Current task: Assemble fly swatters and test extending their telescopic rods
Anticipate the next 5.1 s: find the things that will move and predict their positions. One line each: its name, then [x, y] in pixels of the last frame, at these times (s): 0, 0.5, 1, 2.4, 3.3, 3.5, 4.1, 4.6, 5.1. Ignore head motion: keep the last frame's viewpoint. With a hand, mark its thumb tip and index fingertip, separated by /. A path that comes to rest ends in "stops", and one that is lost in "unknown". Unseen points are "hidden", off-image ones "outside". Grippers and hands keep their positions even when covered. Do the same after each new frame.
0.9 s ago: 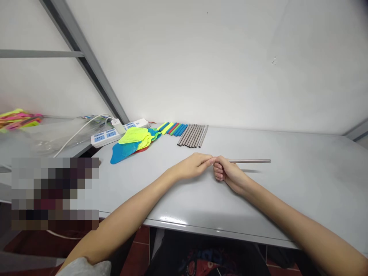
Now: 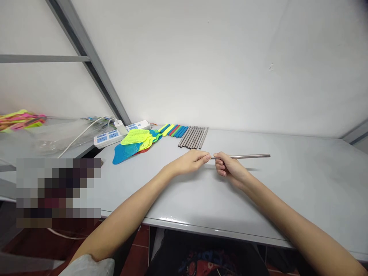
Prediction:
telescopic metal rod: [239, 156] [241, 156] [240, 158] [242, 160] [244, 162] [243, 161] [239, 161] [238, 161] [232, 164]
left hand: [212, 157]/[202, 164] [209, 156]/[199, 163] [209, 160]/[203, 167] [201, 155]/[206, 160] [203, 157]/[206, 162] [204, 157]/[205, 163] [210, 161]/[211, 163] [211, 162]/[210, 165] [208, 174]/[215, 172]
right hand: [216, 155]/[224, 164] [218, 153]/[227, 162] [220, 155]/[226, 164] [216, 152]/[221, 162] [220, 155]/[226, 165] [220, 155]/[225, 165] [220, 155]/[225, 166] [219, 156]/[224, 167] [215, 158]/[218, 171]

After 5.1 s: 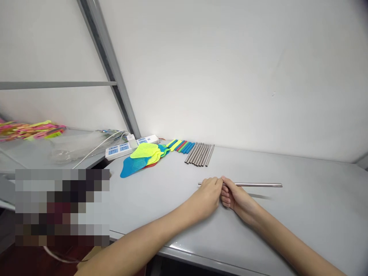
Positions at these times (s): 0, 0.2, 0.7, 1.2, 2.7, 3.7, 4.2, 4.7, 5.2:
telescopic metal rod: [241, 185] [239, 184] [240, 183] [243, 186] [254, 184] [256, 182] [249, 181] [251, 178] [235, 187]
left hand: [217, 194]/[223, 192] [219, 190]/[224, 191] [222, 189]/[225, 188] [226, 183]/[223, 184] [220, 173]/[219, 180] [219, 173]/[217, 180] [230, 189]/[241, 182] [226, 178]/[226, 185] [222, 178]/[219, 196]
right hand: [224, 177]/[227, 192] [224, 178]/[228, 191] [223, 180]/[228, 189] [226, 178]/[227, 184] [232, 175]/[242, 185] [235, 175]/[244, 186] [235, 175]/[241, 186] [239, 170]/[244, 183] [226, 182]/[233, 196]

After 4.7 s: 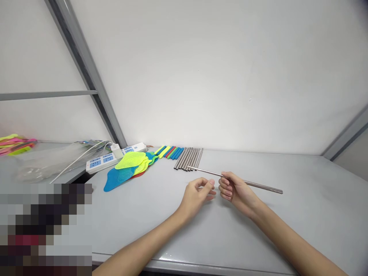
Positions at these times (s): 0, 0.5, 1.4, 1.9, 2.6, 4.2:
telescopic metal rod: [236, 179] [222, 189] [223, 185] [223, 181] [224, 181] [239, 189]
left hand: [213, 181]/[214, 189] [210, 182]/[207, 200] [208, 183]/[200, 193] [203, 178]/[195, 188] [200, 176]/[197, 188] [207, 196]/[209, 204]
right hand: [224, 173]/[230, 185] [213, 185]/[220, 199] [219, 182]/[232, 189] [225, 178]/[237, 185] [223, 178]/[236, 187] [218, 179]/[201, 184]

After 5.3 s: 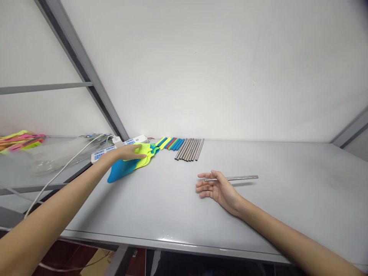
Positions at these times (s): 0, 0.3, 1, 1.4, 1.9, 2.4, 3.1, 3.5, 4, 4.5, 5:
telescopic metal rod: [230, 179] [236, 178] [245, 164] [239, 167] [235, 168] [233, 170] [232, 169] [229, 173] [232, 170] [236, 166] [235, 176]
neon yellow swatter head: [139, 150] [138, 144] [199, 191] [194, 195] [192, 196] [187, 199] [190, 199] [190, 197] [194, 188] [196, 173] [195, 181]
left hand: [145, 155]/[141, 148] [144, 143]/[144, 142] [206, 174]/[208, 180] [206, 175]/[205, 185] [207, 177]/[205, 187] [206, 178]/[203, 188] [206, 178]/[203, 187] [205, 176]/[205, 182] [200, 170]/[200, 173] [194, 165]/[190, 161] [200, 174]/[202, 173]
right hand: [213, 172]/[203, 177] [212, 175]/[217, 185] [229, 156]/[224, 165] [222, 159]/[219, 171] [220, 166]/[219, 175] [217, 168]/[216, 178] [224, 161]/[218, 165] [239, 156]/[242, 159] [242, 157]/[247, 160] [251, 158]/[257, 164] [249, 163]/[254, 172]

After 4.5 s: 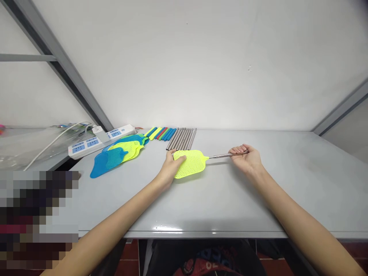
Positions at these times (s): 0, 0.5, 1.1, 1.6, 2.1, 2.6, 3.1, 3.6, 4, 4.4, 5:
telescopic metal rod: [228, 155] [226, 164] [226, 166] [229, 161] [231, 157] [226, 159] [241, 147] [234, 144] [231, 142] [230, 143] [219, 148]
neon yellow swatter head: [188, 163] [187, 173] [188, 175] [190, 172] [211, 198] [214, 203] [231, 190] [269, 156] [282, 129] [275, 124] [248, 118]
neon yellow handle grip: [151, 133] [151, 133] [151, 133] [151, 133] [156, 133] [161, 134] [167, 135] [192, 157] [199, 162] [199, 162] [201, 166]
left hand: [186, 156]/[182, 151] [192, 163]/[195, 163] [194, 166]/[195, 165] [191, 163]/[194, 162] [160, 132]/[153, 129] [147, 131]/[144, 133] [162, 136]/[165, 142] [193, 163]/[192, 166] [194, 165]/[196, 169] [194, 164]/[196, 169] [201, 168]/[203, 175]
right hand: [242, 146]/[247, 152] [240, 151]/[245, 160] [238, 155]/[243, 164] [229, 155]/[234, 158] [229, 148]/[229, 149] [226, 150]/[222, 148] [243, 145]/[243, 134] [232, 142]/[230, 138] [228, 141]/[221, 144] [226, 143]/[221, 147] [212, 153]/[207, 159]

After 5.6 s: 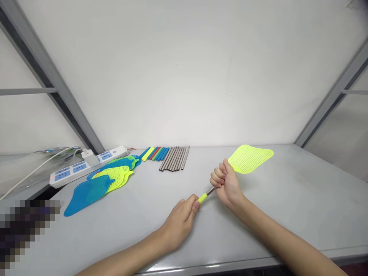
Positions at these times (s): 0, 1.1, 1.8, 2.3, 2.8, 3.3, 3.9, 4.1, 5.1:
telescopic metal rod: [217, 184] [221, 181] [220, 170] [218, 179] [215, 186] [213, 187] [212, 189] [211, 189] [203, 178]
neon yellow swatter head: [248, 159] [247, 160] [261, 137] [247, 148] [246, 157] [237, 155] [239, 157] [240, 153] [188, 146]
neon yellow handle grip: [198, 202] [202, 200] [199, 189] [201, 199] [199, 205] [198, 210] [200, 208] [199, 207] [217, 203]
left hand: [200, 202]/[200, 213] [205, 202]/[206, 210] [205, 191]/[200, 203] [205, 191]/[203, 205] [201, 200]/[194, 214] [204, 204]/[201, 216] [207, 208]/[207, 215] [208, 204]/[204, 215] [186, 181]/[189, 182]
right hand: [228, 159]/[227, 174] [228, 157]/[227, 166] [232, 138]/[229, 155] [229, 149]/[224, 165] [224, 158]/[220, 174] [218, 158]/[217, 172] [218, 162]/[215, 178] [216, 160]/[213, 174] [198, 170]/[191, 177]

